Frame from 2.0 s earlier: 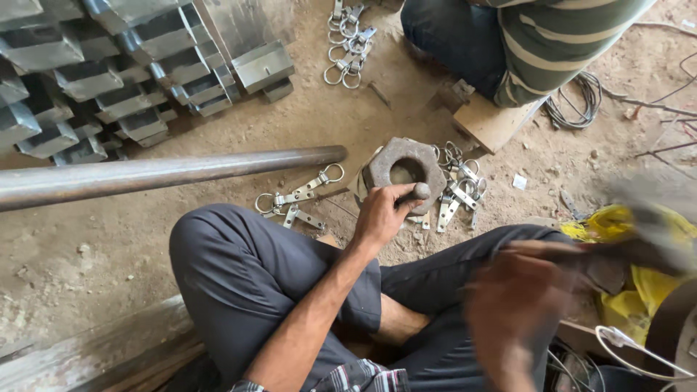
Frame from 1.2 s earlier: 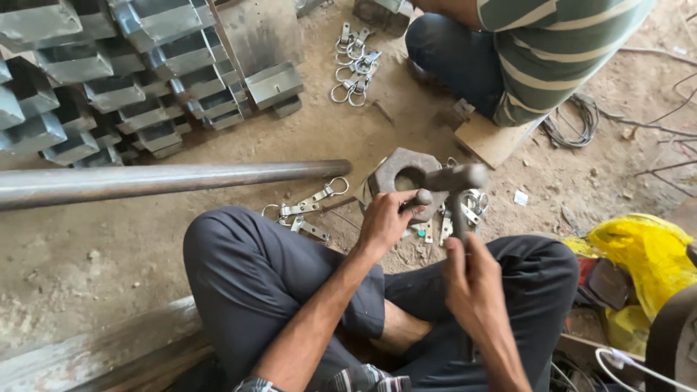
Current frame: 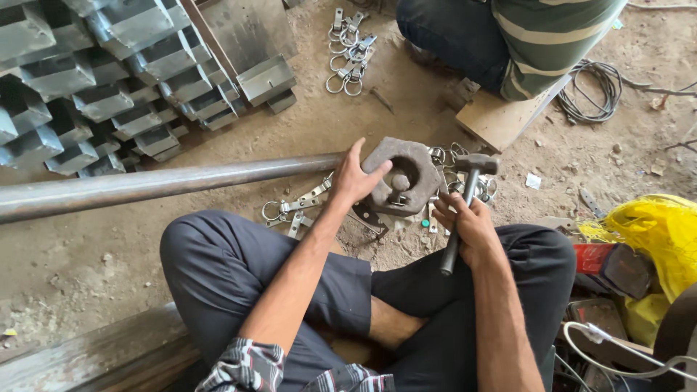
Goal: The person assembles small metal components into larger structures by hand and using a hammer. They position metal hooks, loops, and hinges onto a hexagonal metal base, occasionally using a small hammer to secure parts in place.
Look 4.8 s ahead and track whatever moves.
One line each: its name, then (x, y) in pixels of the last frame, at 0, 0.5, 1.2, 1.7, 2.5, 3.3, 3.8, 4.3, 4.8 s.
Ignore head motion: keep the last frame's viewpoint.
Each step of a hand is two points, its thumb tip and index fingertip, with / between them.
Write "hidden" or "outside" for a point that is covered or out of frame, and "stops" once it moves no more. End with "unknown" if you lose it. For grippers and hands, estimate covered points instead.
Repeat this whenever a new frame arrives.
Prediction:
hammer with steel handle: (467, 194) (453, 190) (449, 195) (452, 195) (453, 213) (464, 234) (463, 233) (423, 236) (430, 232)
steel chisel with rounded head: (396, 191) (396, 191) (396, 191) (396, 191) (395, 200) (416, 200) (423, 197) (385, 203) (391, 199)
left hand: (386, 165)/(359, 137) (386, 181)/(371, 172) (377, 175)/(368, 165) (383, 182)/(369, 171) (413, 206)/(411, 191) (365, 198)/(370, 197) (438, 209)/(431, 187) (407, 210)/(399, 193) (407, 206)/(399, 189)
right hand: (456, 193)/(446, 195) (440, 196)/(437, 200) (435, 216)/(435, 199) (438, 215)/(437, 203) (440, 224)/(439, 235) (457, 243)/(446, 256) (458, 243)/(448, 257) (417, 249)/(423, 252) (426, 250)/(430, 260)

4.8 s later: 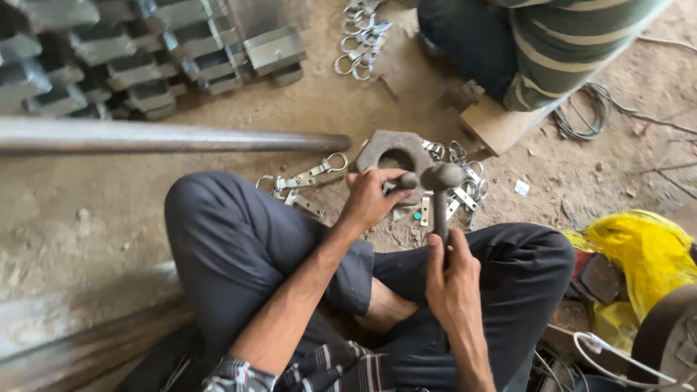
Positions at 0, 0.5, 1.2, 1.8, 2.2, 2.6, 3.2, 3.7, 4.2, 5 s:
hammer with steel handle: (440, 220) (562, 204) (425, 229) (523, 199) (436, 236) (437, 229) (601, 276) (429, 248) (546, 209) (464, 210)
steel chisel with rounded head: (397, 185) (401, 183) (397, 184) (403, 181) (406, 191) (402, 182) (405, 186) (405, 186) (406, 181) (395, 169)
left hand: (415, 193)/(408, 175) (416, 192)/(410, 176) (411, 191)/(410, 174) (416, 189)/(411, 174) (418, 192)/(414, 175) (417, 190)/(412, 175) (421, 198)/(416, 182) (417, 192)/(413, 176) (419, 191)/(411, 176) (412, 177)/(406, 166)
right hand: (435, 238)/(435, 248) (528, 236)/(513, 244) (416, 242)/(420, 252) (513, 218)/(487, 248) (428, 251)/(431, 266) (429, 243)/(431, 260) (480, 254)/(472, 249) (420, 262)/(426, 275) (520, 243)/(517, 248) (457, 221)/(445, 233)

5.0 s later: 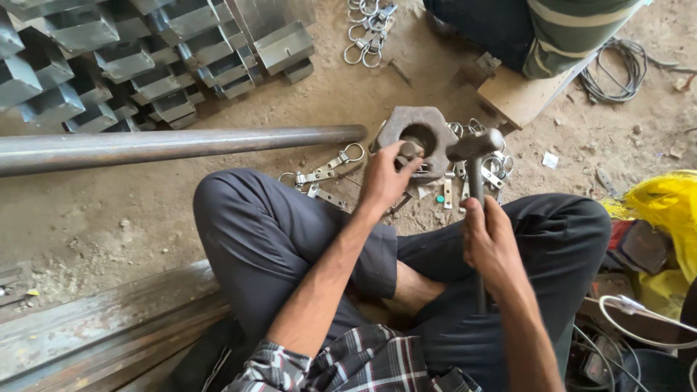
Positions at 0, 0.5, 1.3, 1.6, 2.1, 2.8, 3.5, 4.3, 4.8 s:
hammer with steel handle: (476, 187) (451, 196) (451, 193) (450, 193) (450, 194) (456, 189) (481, 181) (485, 199) (560, 176)
steel chisel with rounded head: (404, 156) (419, 168) stops
left hand: (421, 161)/(414, 151) (432, 173)/(419, 157) (435, 170)/(426, 157) (435, 170)/(426, 156) (436, 170)/(427, 156) (437, 171)/(431, 158) (438, 171)/(428, 156) stops
right hand: (469, 199)/(459, 213) (445, 208)/(452, 212) (445, 202)/(451, 209) (445, 202)/(451, 209) (442, 203)/(444, 212) (457, 201)/(447, 212) (480, 198)/(467, 220) (479, 208)/(467, 219) (540, 220)/(511, 229)

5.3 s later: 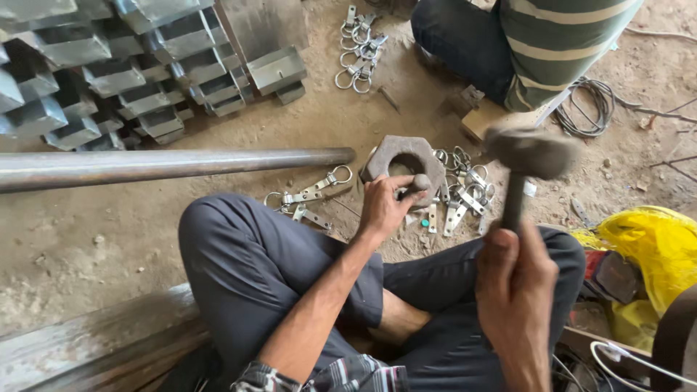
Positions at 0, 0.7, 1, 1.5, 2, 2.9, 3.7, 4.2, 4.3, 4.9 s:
hammer with steel handle: (513, 207) (537, 202) (446, 224) (462, 222) (482, 238) (469, 244) stops
steel chisel with rounded head: (411, 188) (407, 188) (406, 193) (411, 190) (414, 194) (414, 194) (414, 194) (409, 185) (403, 178) outside
left hand: (426, 198)/(414, 183) (423, 195)/(413, 181) (425, 197)/(415, 183) (426, 198)/(422, 184) (416, 221)/(405, 174) (394, 226)/(392, 193) (390, 221)/(396, 178) (415, 189)/(411, 174) (409, 181)/(407, 168) outside
right hand: (503, 233)/(487, 250) (501, 229)/(495, 241) (438, 236)/(433, 247) (442, 237)/(445, 241) (480, 250)/(467, 268) (466, 249)/(454, 266) (467, 246)/(454, 262) (470, 244)/(455, 259) (467, 247)/(453, 260) (464, 248)/(451, 264)

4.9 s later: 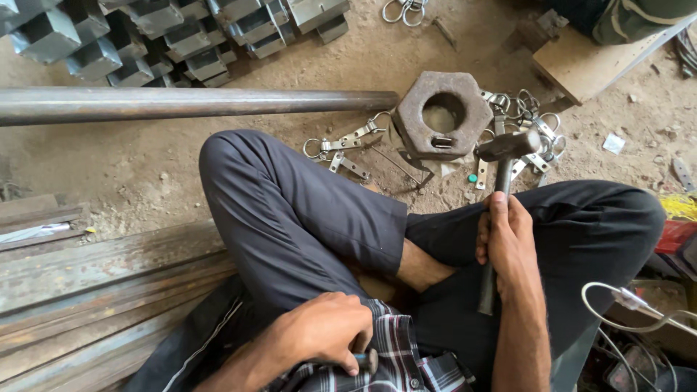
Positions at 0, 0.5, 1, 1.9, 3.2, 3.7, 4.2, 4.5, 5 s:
steel chisel with rounded head: (340, 358) (336, 329) stops
left hand: (353, 379)/(356, 353) (383, 257)/(383, 242) (380, 247)/(377, 244) (385, 234)/(382, 229) (399, 231)/(396, 225) (419, 131)/(417, 124) (414, 128)/(411, 124) (415, 127)/(410, 123) (411, 118)/(413, 113)

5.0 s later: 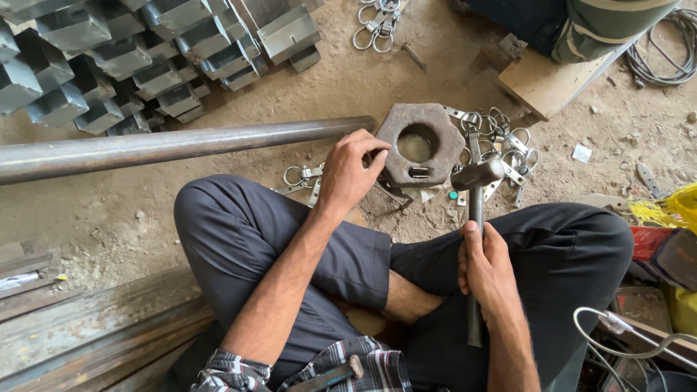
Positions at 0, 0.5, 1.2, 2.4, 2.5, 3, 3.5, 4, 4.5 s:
hammer with steel handle: (475, 216) (470, 212) (415, 183) (413, 177) (413, 178) (473, 183) (472, 193) stops
left hand: (385, 153)/(387, 147) (372, 139)/(372, 134) (358, 128)/(358, 122) (355, 123)/(356, 118) (354, 123)/(355, 118) (385, 146)/(383, 138) (425, 183)/(424, 167) stops
right hand: (469, 222)/(460, 239) (463, 221)/(457, 240) (408, 196)/(415, 209) (403, 188)/(406, 195) (408, 191)/(411, 202) (469, 193)/(459, 208) (469, 198)/(455, 213) stops

